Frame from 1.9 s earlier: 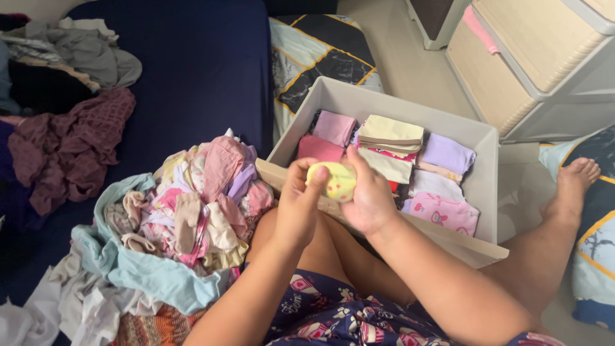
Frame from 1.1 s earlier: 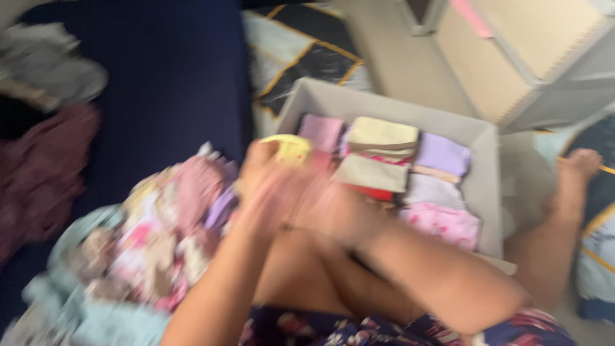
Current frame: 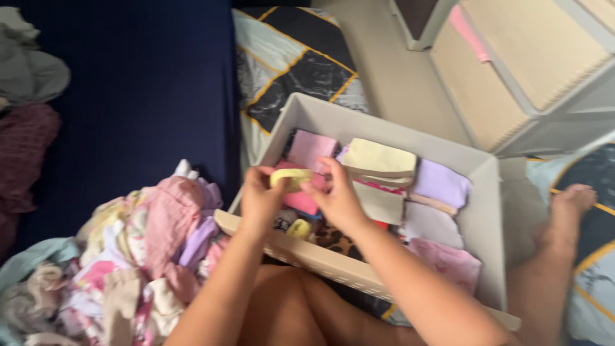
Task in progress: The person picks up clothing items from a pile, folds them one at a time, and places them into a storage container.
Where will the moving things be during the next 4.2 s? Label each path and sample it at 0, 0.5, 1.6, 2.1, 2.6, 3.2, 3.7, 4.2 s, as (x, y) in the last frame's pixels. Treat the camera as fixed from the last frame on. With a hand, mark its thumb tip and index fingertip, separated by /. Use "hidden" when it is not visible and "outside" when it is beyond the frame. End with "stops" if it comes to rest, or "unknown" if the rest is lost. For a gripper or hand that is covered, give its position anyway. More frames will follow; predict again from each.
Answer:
yellow rolled socks: (291, 179) (272, 171) (292, 226) hidden hidden hidden hidden hidden
beige sock: (120, 303) (120, 303) (120, 303) (120, 303) (120, 303) (184, 299) (190, 300) (196, 309)
light blue garment: (34, 258) (34, 258) (34, 258) (34, 258) (34, 258) (34, 258) outside outside
left hand: (286, 176)/(278, 172) (266, 171)/(264, 171) (194, 237)/(195, 230) (116, 338)/(107, 329) outside/(84, 329) outside outside outside
right hand: (305, 184)/(317, 163) (284, 173)/(276, 162) (283, 226)/(287, 210) (188, 321)/(189, 299) (189, 315)/(193, 302) (179, 306)/(177, 296) (196, 306)/(189, 299) (197, 314)/(189, 305)

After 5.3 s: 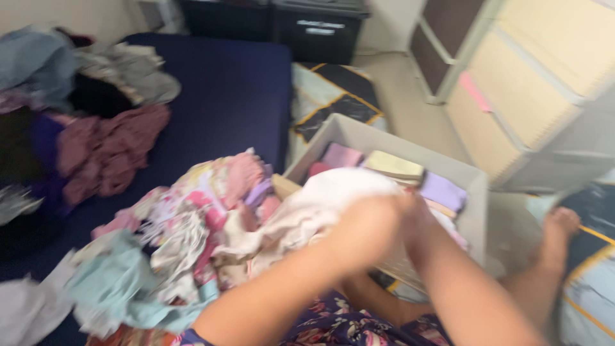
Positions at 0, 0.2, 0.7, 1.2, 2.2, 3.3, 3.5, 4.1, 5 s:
white floral baby pants: (317, 210) (374, 209) (403, 221) (412, 218) (440, 237) (402, 211) (385, 218) (443, 215) (385, 231)
left hand: (409, 223)/(407, 213) (435, 272)/(436, 250) (387, 213)/(379, 204) (418, 253)/(409, 237) (449, 293)/(444, 286) (332, 193)/(348, 190) (362, 181)/(377, 185) (474, 285)/(474, 256) (339, 157)/(348, 166)
right hand: (361, 200)/(359, 192) (372, 182)/(371, 174) (398, 209)/(395, 201) (402, 196)/(397, 193) (417, 203)/(411, 198) (571, 215)/(590, 221) (507, 213)/(519, 208) (406, 186)/(401, 184) (446, 217)/(442, 218)

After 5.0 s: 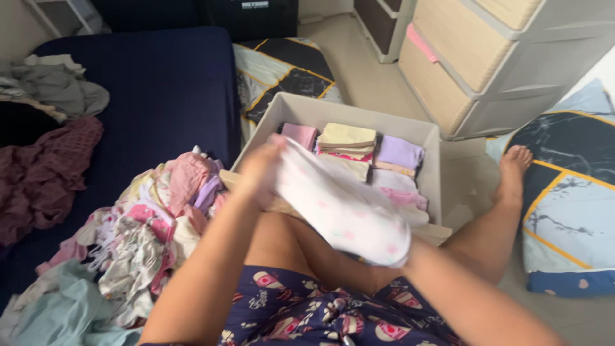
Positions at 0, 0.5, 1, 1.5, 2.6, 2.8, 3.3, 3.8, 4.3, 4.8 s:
white floral baby pants: (341, 207) (322, 154) (344, 184) (372, 172) (336, 173) (330, 179) (345, 184) (294, 160) (230, 138) (262, 243)
left hand: (280, 140)/(293, 148) (219, 124)/(267, 127) (325, 121)/(374, 139) (340, 189)/(342, 165) (276, 134)/(261, 123) (278, 116)/(271, 113) (350, 105)/(352, 105) (275, 86)/(276, 71) (200, 168)/(189, 139) (252, 310)/(257, 295)
right hand: (398, 181)/(395, 183) (462, 163)/(460, 172) (358, 186)/(348, 167) (425, 146)/(429, 138) (459, 121)/(455, 119) (428, 117)/(435, 107) (352, 103)/(364, 82) (318, 69)/(319, 32) (267, 151)/(266, 133) (311, 298)/(299, 283)

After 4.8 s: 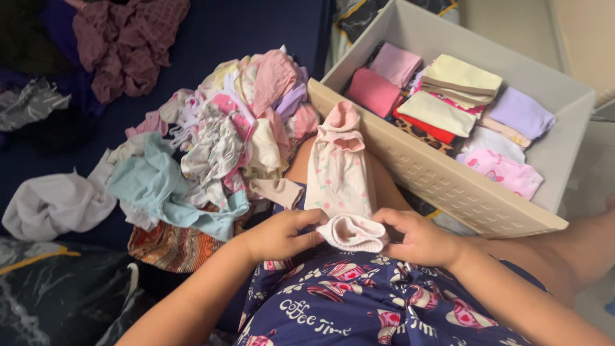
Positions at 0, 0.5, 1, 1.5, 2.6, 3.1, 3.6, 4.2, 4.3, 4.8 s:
white floral baby pants: (341, 180) (341, 196) (346, 170) (349, 165) (348, 177) (357, 171) (364, 172) (467, 153) (510, 136) (527, 155)
left hand: (317, 242)/(324, 230) (336, 120)/(344, 104) (328, 210)/(348, 190) (323, 196)/(321, 171) (312, 195)/(310, 184) (334, 140)/(319, 133) (365, 199)/(358, 161) (403, 166)/(392, 125) (448, 151)/(436, 112) (478, 167)/(505, 132)
right hand: (379, 251)/(370, 231) (369, 264)/(359, 246) (367, 221)/(356, 202) (363, 181)/(357, 164) (373, 201)/(374, 190) (371, 168)/(379, 163) (365, 165)/(378, 143) (425, 157)/(413, 136) (464, 144)/(450, 116) (509, 176)/(501, 166)

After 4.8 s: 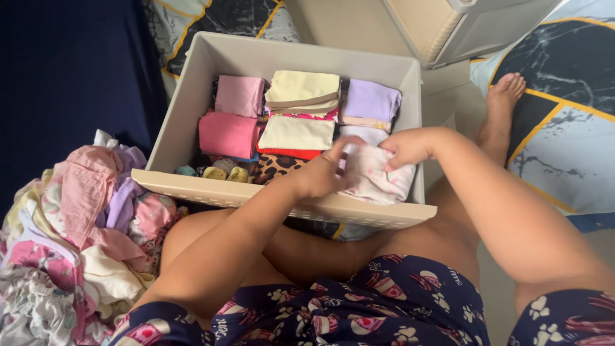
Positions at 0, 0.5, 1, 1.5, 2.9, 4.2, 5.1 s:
white floral baby pants: (377, 174) (372, 175) (360, 180) (358, 181) (345, 299) stops
white unicorn print shorts: (34, 308) (34, 308) (34, 308) (34, 308) (146, 279) (242, 261) (194, 264)
left hand: (352, 186)/(360, 143) (356, 193)/(350, 176) (348, 196)/(347, 182) (353, 190)/(350, 176) (110, 295)/(119, 281) (156, 257)/(179, 243) (84, 262)/(175, 240)
right hand: (389, 172)/(380, 163) (381, 182)/(370, 170) (370, 187)/(369, 186) (376, 188)/(372, 182) (119, 274)/(99, 262) (285, 219)/(267, 209) (297, 214)/(286, 204)

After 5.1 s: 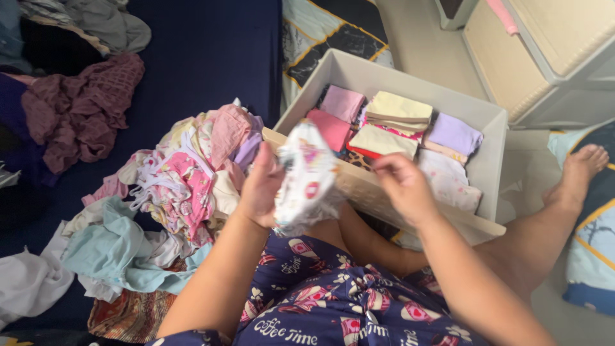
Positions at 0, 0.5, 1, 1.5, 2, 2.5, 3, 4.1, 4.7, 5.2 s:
white unicorn print shorts: (307, 183) (358, 205) (325, 181) (365, 191) (377, 189) (365, 183) (369, 177) (355, 175) (296, 119) (298, 207)
left hand: (261, 143)/(317, 150) (351, 206)/(366, 201) (298, 153)/(329, 151) (372, 186)/(380, 182) (330, 169)/(327, 158) (321, 170)/(316, 148) (320, 148)/(313, 141) (328, 170)/(337, 144) (266, 123)/(270, 108) (285, 244)/(288, 230)
right hand: (380, 181)/(375, 171) (356, 170)/(341, 171) (412, 160)/(421, 142) (376, 184)/(386, 169) (436, 184)/(441, 173) (473, 143)/(479, 134) (459, 143)/(459, 134) (375, 143)/(376, 129) (323, 126)/(310, 100) (336, 247)/(323, 235)

